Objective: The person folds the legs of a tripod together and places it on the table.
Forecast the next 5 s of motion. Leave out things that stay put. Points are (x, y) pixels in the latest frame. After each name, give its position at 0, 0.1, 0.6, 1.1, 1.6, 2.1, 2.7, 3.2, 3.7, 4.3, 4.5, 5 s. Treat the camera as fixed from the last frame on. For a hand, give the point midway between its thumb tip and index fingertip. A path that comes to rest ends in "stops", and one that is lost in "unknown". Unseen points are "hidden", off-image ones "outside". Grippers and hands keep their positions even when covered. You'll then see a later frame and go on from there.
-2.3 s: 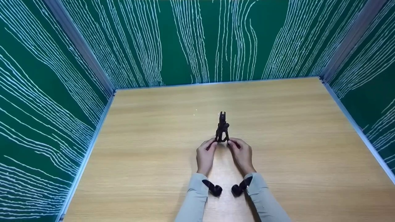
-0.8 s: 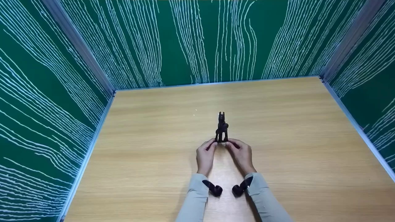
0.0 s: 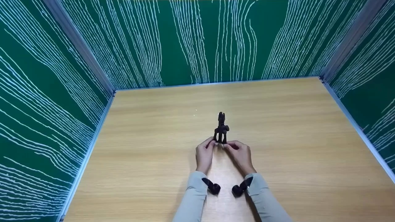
left hand: (223, 137) (223, 137) (223, 136) (223, 136) (223, 135) (223, 136) (223, 139) (228, 141) (230, 142) (228, 142) stops
right hand: (232, 143) (232, 144) (230, 145) (229, 146) (229, 147) (230, 144) (236, 138) (236, 135) (236, 136) stops

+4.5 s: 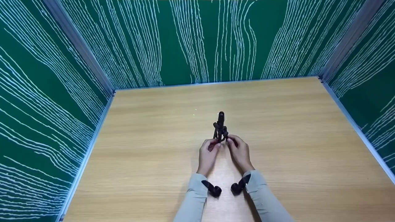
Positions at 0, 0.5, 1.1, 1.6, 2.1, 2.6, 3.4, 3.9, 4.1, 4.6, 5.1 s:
left hand: (227, 141) (225, 140) (224, 140) (224, 140) (224, 140) (224, 139) (224, 140) (221, 134) (220, 129) (221, 116) (228, 112)

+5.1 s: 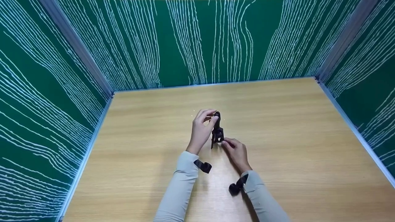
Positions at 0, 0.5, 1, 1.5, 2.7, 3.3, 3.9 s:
left hand: (225, 112) (227, 112) (227, 111) (225, 111) (206, 120) (204, 130) (203, 132)
right hand: (230, 139) (229, 139) (230, 139) (233, 136) (244, 129) stops

